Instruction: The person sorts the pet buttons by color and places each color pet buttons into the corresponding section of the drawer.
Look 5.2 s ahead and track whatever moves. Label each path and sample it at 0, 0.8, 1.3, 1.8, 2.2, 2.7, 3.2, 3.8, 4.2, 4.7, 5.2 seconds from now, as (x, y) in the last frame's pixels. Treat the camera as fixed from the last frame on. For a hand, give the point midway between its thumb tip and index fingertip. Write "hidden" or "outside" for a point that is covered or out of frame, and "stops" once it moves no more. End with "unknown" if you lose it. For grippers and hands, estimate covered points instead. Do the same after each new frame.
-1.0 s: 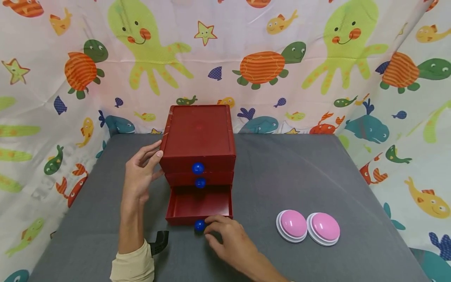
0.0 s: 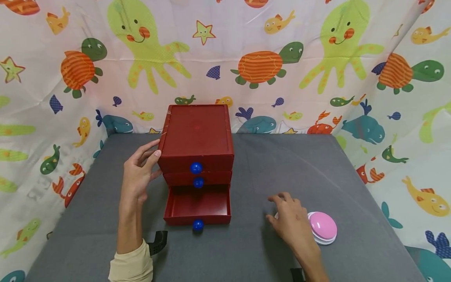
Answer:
pink pet button with white base: (289, 225) (289, 225) (289, 224) (289, 224) (276, 216) (235, 210) (195, 209) (184, 209) stops
right hand: (268, 207) (279, 218) (280, 220) (282, 219) (271, 211) (231, 208) (191, 206) (178, 204) (178, 205) (179, 204) (187, 208)

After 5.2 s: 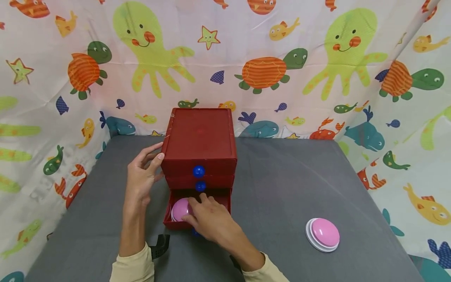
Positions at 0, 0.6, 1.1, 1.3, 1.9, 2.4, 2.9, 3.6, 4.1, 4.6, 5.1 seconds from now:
pink pet button with white base: (323, 234) (323, 234) (323, 234) (323, 234) (323, 234) (322, 234) (321, 234) (306, 223) (281, 216) (251, 209) (223, 205)
right hand: (189, 211) (216, 204) (260, 198) (270, 199) (307, 210) (311, 224) (311, 224) (298, 213) (273, 209) (242, 205) (215, 203)

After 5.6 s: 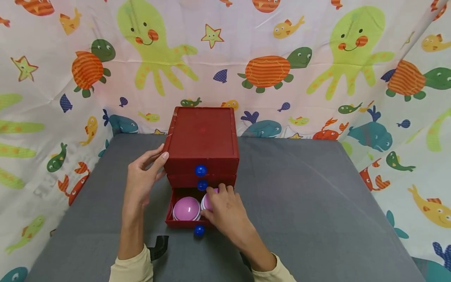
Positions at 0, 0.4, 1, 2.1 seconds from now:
right hand: (207, 202) (207, 206) (210, 207) (198, 239)

